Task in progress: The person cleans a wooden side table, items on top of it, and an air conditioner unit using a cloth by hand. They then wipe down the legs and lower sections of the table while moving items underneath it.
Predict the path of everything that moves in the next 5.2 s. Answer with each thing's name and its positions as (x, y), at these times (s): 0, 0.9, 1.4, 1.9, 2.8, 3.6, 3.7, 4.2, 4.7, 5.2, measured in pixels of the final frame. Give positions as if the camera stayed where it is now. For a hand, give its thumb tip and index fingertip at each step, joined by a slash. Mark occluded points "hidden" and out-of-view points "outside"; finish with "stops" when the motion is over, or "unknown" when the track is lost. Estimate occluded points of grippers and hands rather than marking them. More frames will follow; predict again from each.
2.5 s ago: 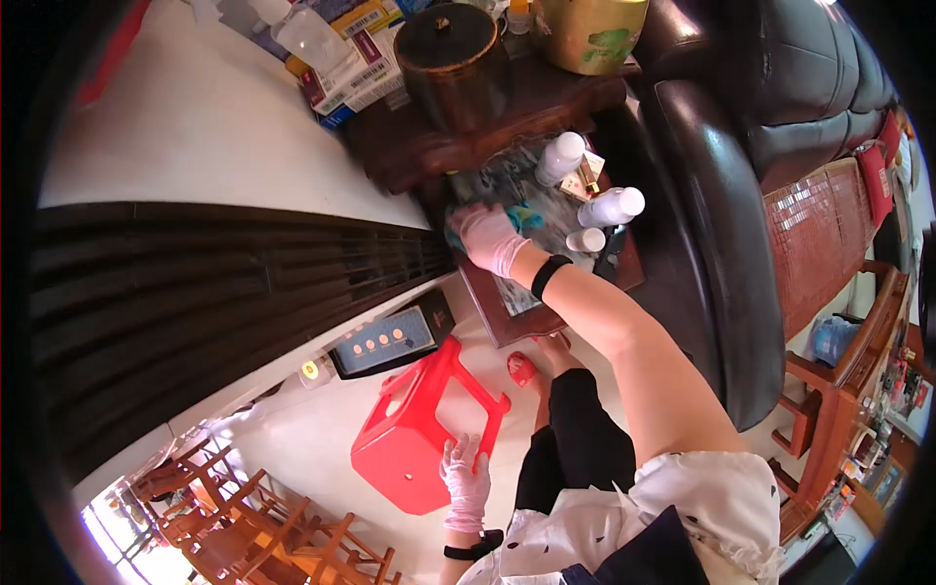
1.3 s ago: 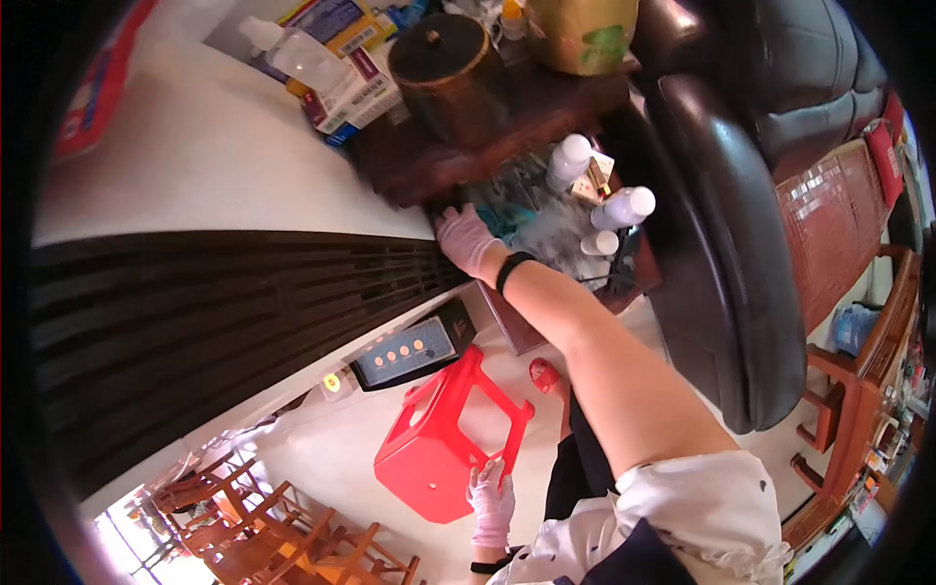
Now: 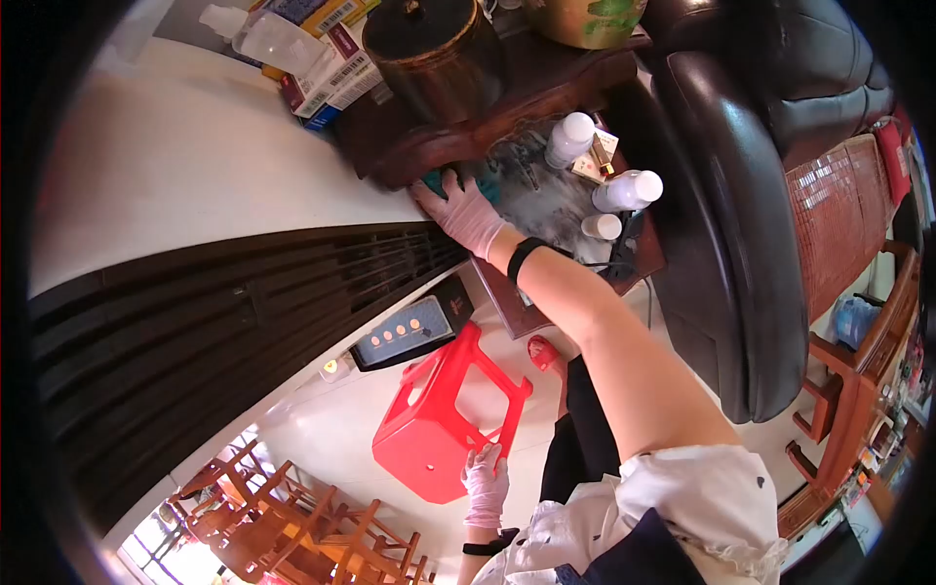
teal cleaning cloth: (456, 184) (441, 179) (492, 274) (487, 250) (428, 194) (375, 216) (410, 235) (415, 205) (447, 181) (501, 148)
left hand: (502, 458)/(497, 444) (512, 475)/(507, 461) (507, 468)/(502, 456) (507, 466)/(504, 454) (521, 470)/(519, 459) (505, 476)/(503, 465) (501, 473)/(499, 460) (491, 472)/(489, 459) (499, 471)/(496, 459) (502, 486)/(501, 476)
right hand: (436, 204)/(414, 184) (426, 195)/(411, 172) (498, 236)/(496, 217) (540, 201)/(517, 211) (430, 232)/(411, 213) (358, 226)/(344, 195) (398, 236)/(388, 216) (414, 231)/(403, 218) (449, 212)/(432, 193) (461, 156)/(485, 147)

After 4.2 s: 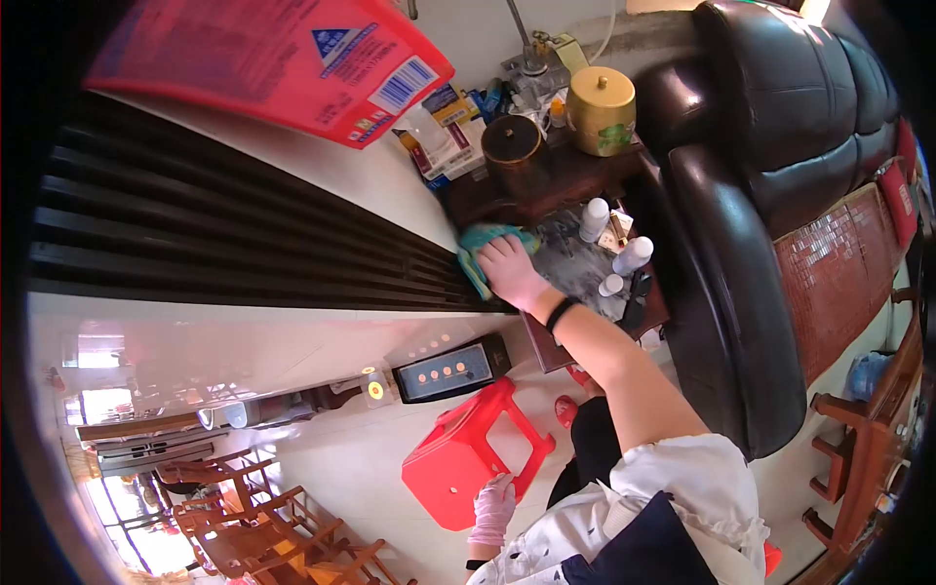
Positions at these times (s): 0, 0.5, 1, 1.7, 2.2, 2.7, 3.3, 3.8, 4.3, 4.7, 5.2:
teal cleaning cloth: (488, 249) (510, 239) (546, 219) (542, 231) (520, 255) (533, 277) (541, 268) (544, 296) (554, 316) (572, 400) (658, 384)
small white bottle: (610, 285) (610, 285) (610, 285) (610, 285) (610, 285) (610, 285) (610, 285) (610, 285) (610, 285) (610, 285) (526, 261)
left hand: (511, 483)/(510, 473) (518, 483)/(516, 474) (518, 501)/(519, 494) (508, 491)/(507, 483) (507, 497)/(507, 491) (518, 485)/(519, 479) (518, 489)/(519, 484) (524, 493)/(523, 489) (520, 462)/(522, 461) (577, 351)/(559, 317) (544, 250)/(532, 247)
right hand: (485, 266)/(479, 256) (509, 260)/(499, 245) (521, 221)/(536, 218) (505, 237)/(506, 223) (510, 272)/(518, 244) (530, 274)/(537, 249) (516, 262)/(522, 239) (517, 316)/(515, 307) (530, 341)/(533, 303) (583, 393)/(574, 388) (667, 392)/(658, 378)

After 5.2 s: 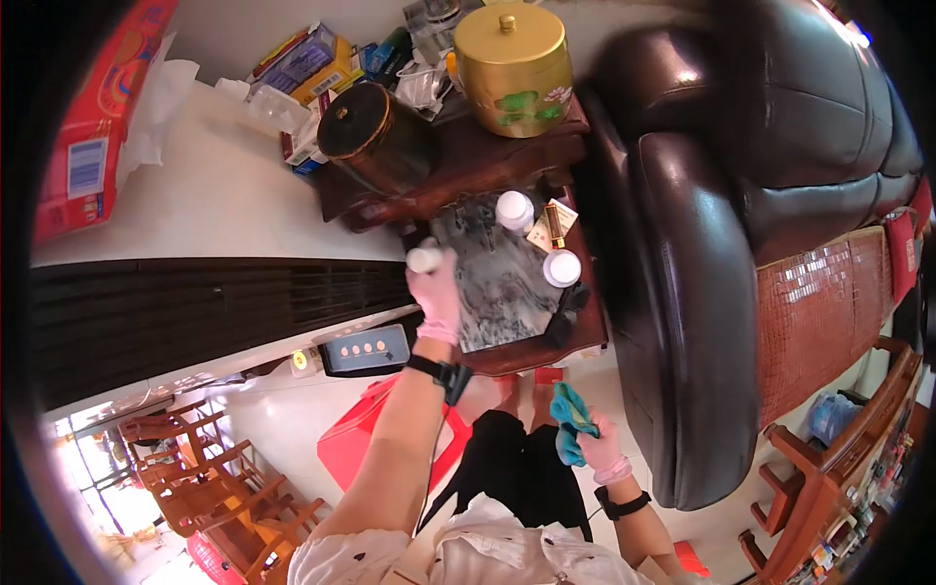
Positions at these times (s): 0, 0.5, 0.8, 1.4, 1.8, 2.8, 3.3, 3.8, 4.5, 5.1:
teal cleaning cloth: (572, 423) (566, 420) (575, 420) (561, 419) (565, 423) (493, 332) (541, 435) (561, 433) (590, 297) (561, 330)
small white bottle: (426, 257) (416, 236) stops
white spray can: (515, 212) (515, 212) (514, 213) (416, 270) stops
white spray can: (562, 268) (562, 268) (562, 268) (562, 268) (562, 268) (429, 366) (476, 223) stops
black folded sunglasses: (566, 316) (566, 316) (566, 316) (566, 316) (566, 316) (566, 316) (566, 316) (566, 316) (524, 364) (487, 309)
left hand: (450, 246)/(437, 240) (442, 258)/(414, 245) (534, 233)/(505, 205) (447, 265)/(419, 249) (541, 311)/(504, 265) (460, 366)/(437, 335) (504, 217)/(471, 209) (538, 275)/(493, 242) (507, 367)/(514, 354) (471, 315)/(480, 296)
right hand: (580, 432)/(572, 416) (568, 440)/(559, 420) (582, 438)/(576, 417) (569, 438)/(560, 417) (573, 439)/(565, 421) (481, 360)/(478, 335) (549, 441)/(543, 430) (569, 441)/(564, 425) (585, 307)/(595, 284) (576, 349)/(565, 333)

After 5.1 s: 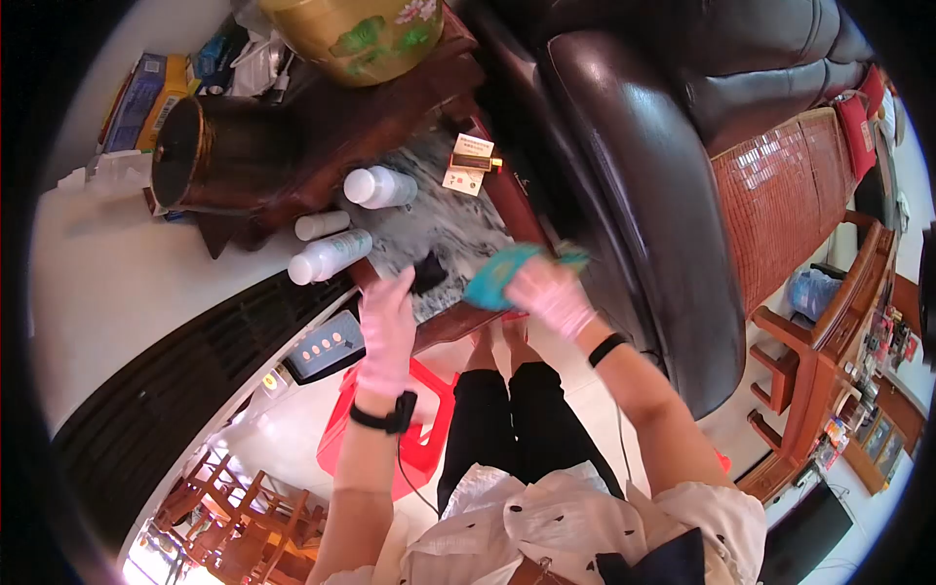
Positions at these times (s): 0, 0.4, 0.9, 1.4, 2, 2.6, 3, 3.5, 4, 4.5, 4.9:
teal cleaning cloth: (509, 273) (500, 202) (410, 324) (372, 336) (370, 300) (400, 337) (366, 301) (446, 297) (426, 319) (440, 328) (490, 318)
black folded sunglasses: (421, 276) (420, 229) stops
left hand: (405, 291)/(408, 268) (420, 258)/(418, 227) (433, 423)/(429, 408) (481, 478)/(472, 470) (524, 481)/(518, 476) (507, 473)/(501, 466) (517, 477)/(511, 471) (501, 477)/(493, 471) (509, 485)/(503, 478) (512, 490)/(506, 484) (505, 489)/(496, 481)
right hand: (531, 289)/(515, 276) (503, 204)/(516, 174) (418, 352)/(404, 328) (383, 346)/(365, 328) (369, 317)/(363, 297) (404, 352)/(400, 333) (357, 317)/(358, 293) (470, 302)/(449, 307) (440, 325)/(419, 323) (445, 330)/(418, 327) (475, 323)/(449, 315)

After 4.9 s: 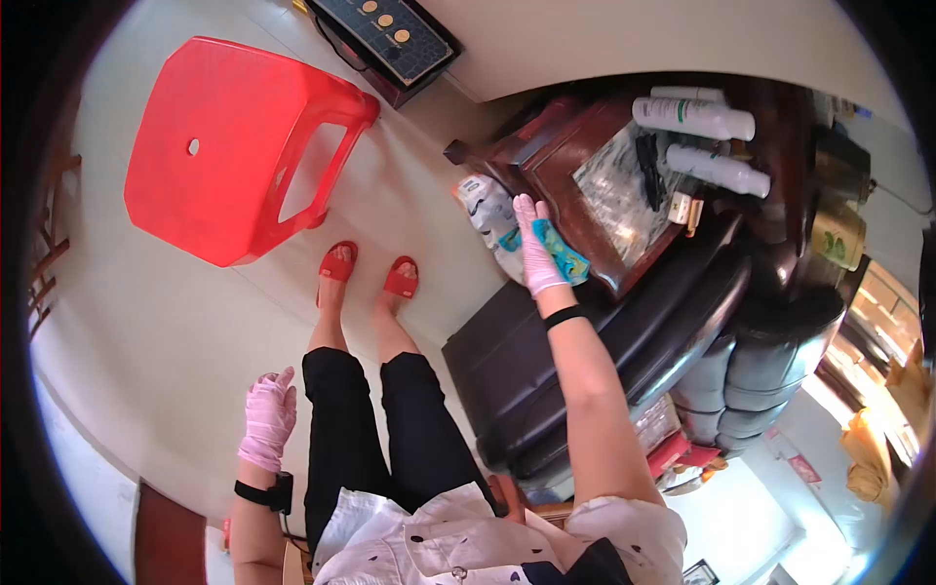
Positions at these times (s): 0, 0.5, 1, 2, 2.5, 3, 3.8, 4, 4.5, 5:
teal cleaning cloth: (553, 252) (553, 306) (414, 369) (508, 187) (570, 261) (546, 251) (568, 259) (577, 277) (544, 235) (579, 280)
left hand: (287, 387)/(287, 367) (307, 348)/(314, 332) (374, 375)/(374, 352) (225, 216)/(205, 165) (214, 189)/(196, 148) (207, 186)/(192, 151) unknown
right hand: (530, 234)/(530, 201) (542, 311)/(542, 306) (444, 395)/(450, 372) (514, 212)/(532, 203) (562, 252)/(583, 277) (566, 265)/(574, 258) (567, 255)/(577, 262) (554, 270)/(570, 274) (531, 238)/(557, 239) (563, 261)/(568, 269)

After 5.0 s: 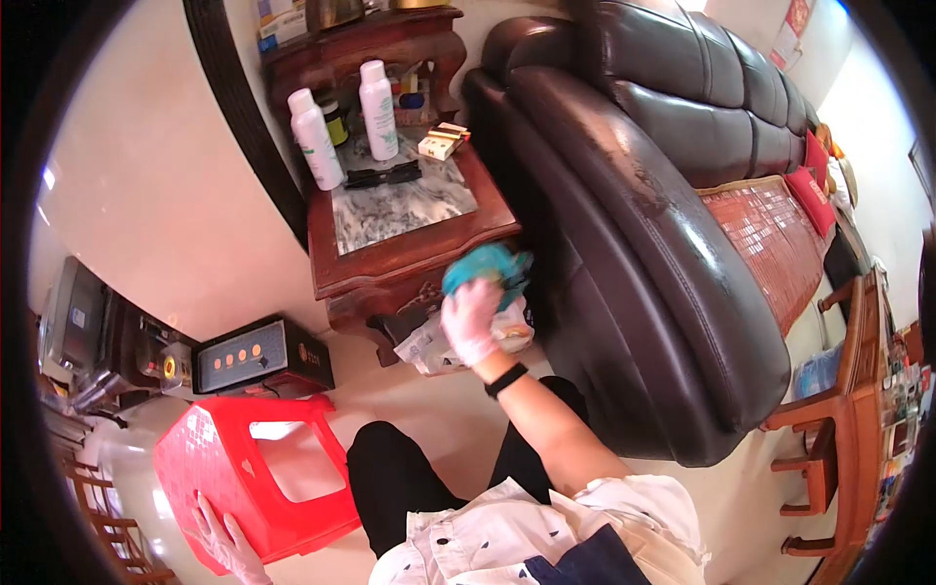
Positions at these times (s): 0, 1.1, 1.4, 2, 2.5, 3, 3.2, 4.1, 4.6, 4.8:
teal cleaning cloth: (486, 272) (432, 296) (413, 300) (404, 314) (390, 279) (360, 285) (301, 268) (385, 412) (397, 366) (491, 341)
red plastic stool: (252, 480) (252, 480) (252, 480) (252, 480) (252, 480) (252, 480) (252, 480) (228, 498) (208, 517) (208, 517)
right hand: (457, 285)/(467, 283) (449, 289)/(444, 283) (416, 308)/(416, 277) (412, 305)/(395, 280) (391, 286)/(365, 269) (368, 278)/(337, 261) (316, 267)/(298, 258) (370, 381)/(364, 359) (408, 340)/(395, 319) (509, 276)/(475, 245)

